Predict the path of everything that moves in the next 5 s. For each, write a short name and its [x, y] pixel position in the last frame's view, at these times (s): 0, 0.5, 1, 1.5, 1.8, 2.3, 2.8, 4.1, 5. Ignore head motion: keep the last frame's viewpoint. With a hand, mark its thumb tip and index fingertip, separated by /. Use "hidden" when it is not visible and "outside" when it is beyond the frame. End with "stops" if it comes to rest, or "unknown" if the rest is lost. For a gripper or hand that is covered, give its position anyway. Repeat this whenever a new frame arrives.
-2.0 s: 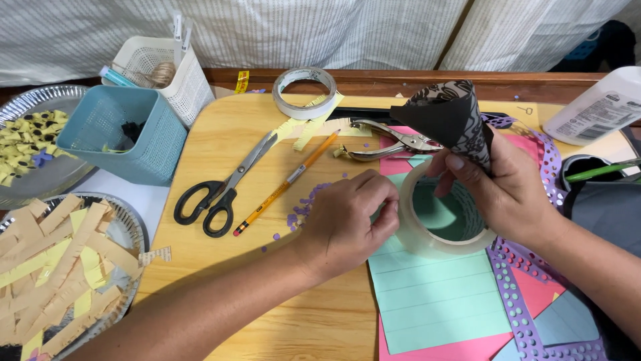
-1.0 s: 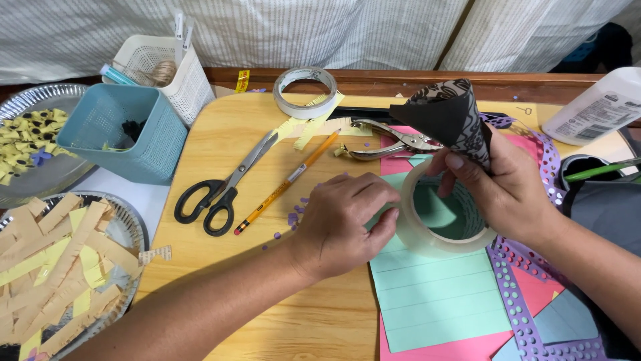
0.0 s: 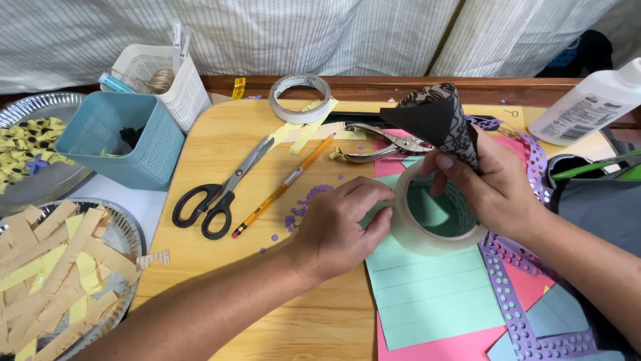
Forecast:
black patterned paper cone: [441, 124] [425, 127] [419, 123] [419, 119] [418, 118] [452, 80] [505, 49] [556, 79] [568, 52]
wide clear packing tape roll: [437, 210] [438, 210] [438, 211] [441, 210] [440, 209] [438, 186] [460, 176] [451, 154] [461, 175]
left hand: [385, 208]/[391, 196] [381, 201]/[381, 207] [375, 216]/[376, 221] [382, 244]/[380, 249] [392, 254]/[387, 272] [375, 181]/[370, 181] [461, 111]/[426, 115] [456, 135]/[438, 118] [429, 121]/[450, 114]
right hand: [442, 158]/[432, 157] [436, 158]/[426, 165] [438, 156]/[428, 151] [441, 155]/[430, 133] [441, 154]/[427, 131] [455, 126]/[445, 110] [468, 124]/[460, 97] [477, 97]/[482, 105] [491, 85]/[518, 44]

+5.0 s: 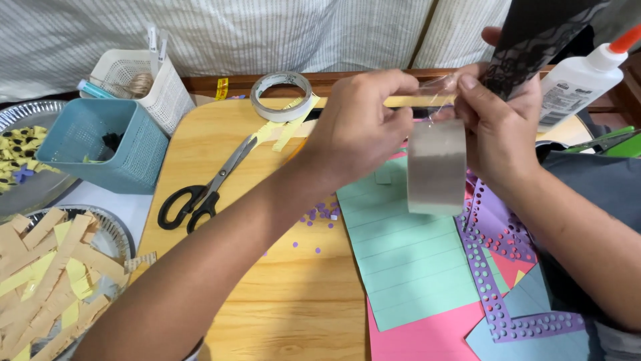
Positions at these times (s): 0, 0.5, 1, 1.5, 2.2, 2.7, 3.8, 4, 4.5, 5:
black patterned paper cone: [533, 42] [536, 41] [541, 41] [541, 45] [544, 47] [542, 48] [545, 50] [545, 51] [544, 54] [542, 57]
wide clear packing tape roll: [437, 166] [449, 164] [450, 164] [448, 163] [439, 166] [438, 169] [436, 179] stops
black-handled scissors: [211, 187] [215, 186] [204, 186] [276, 145] [358, 134] [359, 124] [340, 143] [366, 137] [368, 133] [370, 133]
left hand: [401, 115]/[422, 107] [193, 199]/[190, 199] [170, 214]/[185, 190] [258, 182]/[280, 149] [317, 156]/[365, 117] [310, 143]/[347, 130] [299, 176]/[329, 141] [317, 164]/[361, 139] [314, 150]/[362, 146] [328, 148]/[341, 166]
right hand: [461, 77]/[487, 36] [468, 78]/[499, 32] [455, 89]/[509, 22] [451, 82]/[469, 80] [465, 77]/[460, 87] [464, 81]/[470, 80] [460, 84]/[453, 96] [463, 86]/[464, 90] [465, 88]/[460, 96] [464, 89]/[460, 96]

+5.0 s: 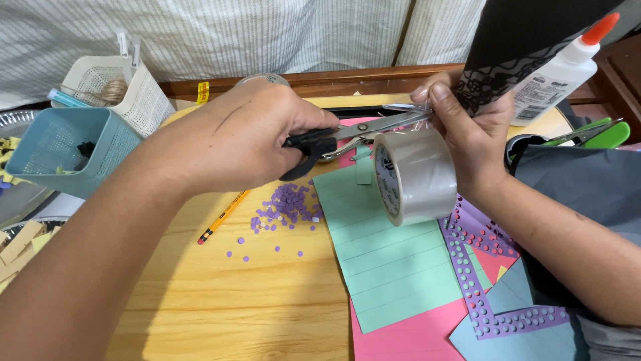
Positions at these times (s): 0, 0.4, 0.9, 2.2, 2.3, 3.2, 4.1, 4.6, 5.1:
black patterned paper cone: [511, 52] [511, 54] [513, 53] [509, 44] [509, 40] [460, 43] [438, 101] [405, 94] [385, 88]
wide clear packing tape roll: [414, 176] [410, 180] [409, 183] [407, 185] [407, 182] [196, 122] [161, 117] stops
black-handled scissors: [340, 135] [343, 134] [343, 133] [183, 177] stops
small strip of clear tape: hidden hidden hidden [406, 61] [410, 59] [375, 96] [352, 113] [342, 112] [297, 70]
left hand: [300, 152]/[314, 169] [298, 150]/[297, 161] [289, 146]/[302, 160] [387, 156]/[350, 151] [385, 149]/[371, 154] [168, 75]/[181, 82] [340, 117]/[338, 124] [335, 120]/[332, 123] [271, 66]/[276, 71]
right hand: [437, 86]/[434, 94] [436, 89]/[436, 96] [436, 89]/[434, 90] [437, 84]/[467, 27] [441, 82]/[488, 22] [404, 117]/[401, 69] [395, 130]/[381, 120] [380, 133]/[367, 115] [393, 127]/[390, 87]

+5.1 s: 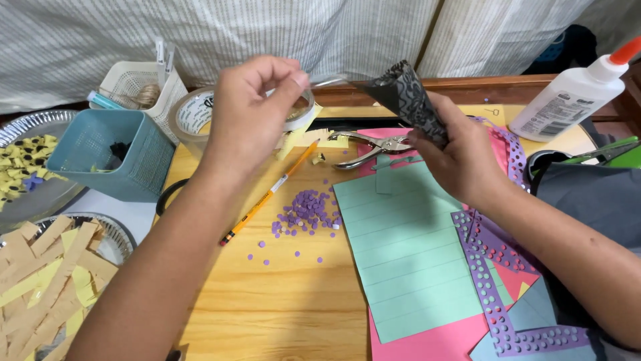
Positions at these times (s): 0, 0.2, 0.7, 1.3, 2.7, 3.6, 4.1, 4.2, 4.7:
black patterned paper cone: [409, 100] [455, 66] [445, 81] [442, 91] [459, 72] [453, 89] [448, 79] [446, 82] [449, 86]
small strip of clear tape: [329, 81] [339, 95] [387, 146] [387, 146] [390, 131] [379, 144] [387, 146] stops
left hand: [304, 77]/[308, 82] [320, 93]/[319, 96] [368, 141]/[368, 142] [380, 141]/[373, 146] [371, 145]/[374, 119] [364, 140]/[374, 125] [363, 141]/[375, 146] [370, 141]/[369, 149] [371, 140]/[374, 140]
right hand: [415, 138]/[414, 99] [420, 127]/[412, 113] [407, 153]/[399, 142] [404, 147]/[398, 146] [414, 134]/[411, 142] [404, 144]/[396, 143] [407, 141]/[397, 144] stops

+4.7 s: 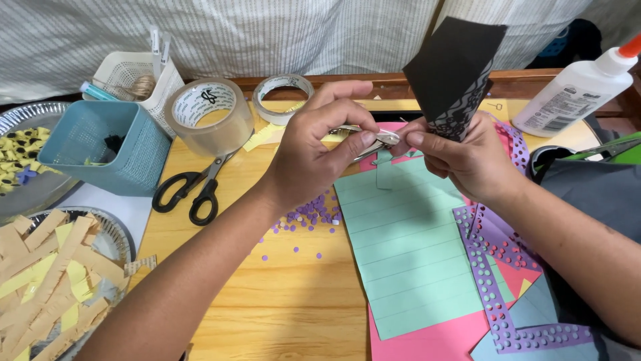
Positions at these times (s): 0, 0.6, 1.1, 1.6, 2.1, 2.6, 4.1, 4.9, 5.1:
black patterned paper cone: [453, 78] [452, 96] [460, 87] [449, 95] [446, 99] [454, 90] [398, 94] [393, 144] [390, 149]
small strip of clear tape: [387, 137] [384, 136] [391, 133] [386, 139] [384, 140] [382, 136] [335, 41] [403, 159] [401, 155]
left hand: [372, 133]/[376, 134] [369, 133]/[367, 132] [360, 139]/[370, 103] [377, 133]/[381, 129] [375, 132]/[379, 133] [367, 123]/[366, 102] [300, 47]/[302, 49] [391, 148]/[391, 151] [387, 142]/[386, 138]
right hand: [412, 137]/[403, 140] [408, 139]/[401, 136] [412, 132]/[402, 137] [399, 146]/[396, 138] [395, 150]/[392, 137] [401, 140]/[398, 132] [428, 118]/[409, 124] [418, 134]/[437, 163] [419, 135]/[417, 167]

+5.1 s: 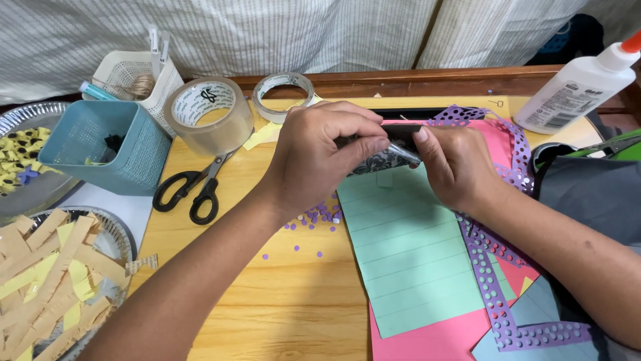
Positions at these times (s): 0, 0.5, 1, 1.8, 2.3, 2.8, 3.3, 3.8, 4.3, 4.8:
black patterned paper cone: [391, 147] [382, 149] [377, 148] [381, 148] [380, 146] [377, 127] [373, 132] [370, 131] [370, 131] [370, 138]
small strip of clear tape: [403, 153] [396, 136] [392, 135] [387, 138] [388, 138] hidden hidden hidden hidden hidden
left hand: [388, 141]/[387, 137] [376, 129]/[379, 129] [371, 126]/[371, 129] [371, 132]/[375, 129] [333, 132]/[379, 122] [345, 93]/[348, 80] [351, 115]/[358, 72] [349, 114]/[359, 69] [374, 128]/[354, 76] [372, 131]/[361, 76]
right hand: [421, 133]/[418, 165] [422, 155]/[393, 115] [420, 155]/[394, 111] [383, 173]/[393, 109] [389, 164]/[393, 111] [393, 151]/[399, 95] [389, 158]/[385, 112] [385, 168]/[373, 133] [381, 172]/[367, 145] [403, 167]/[398, 109]

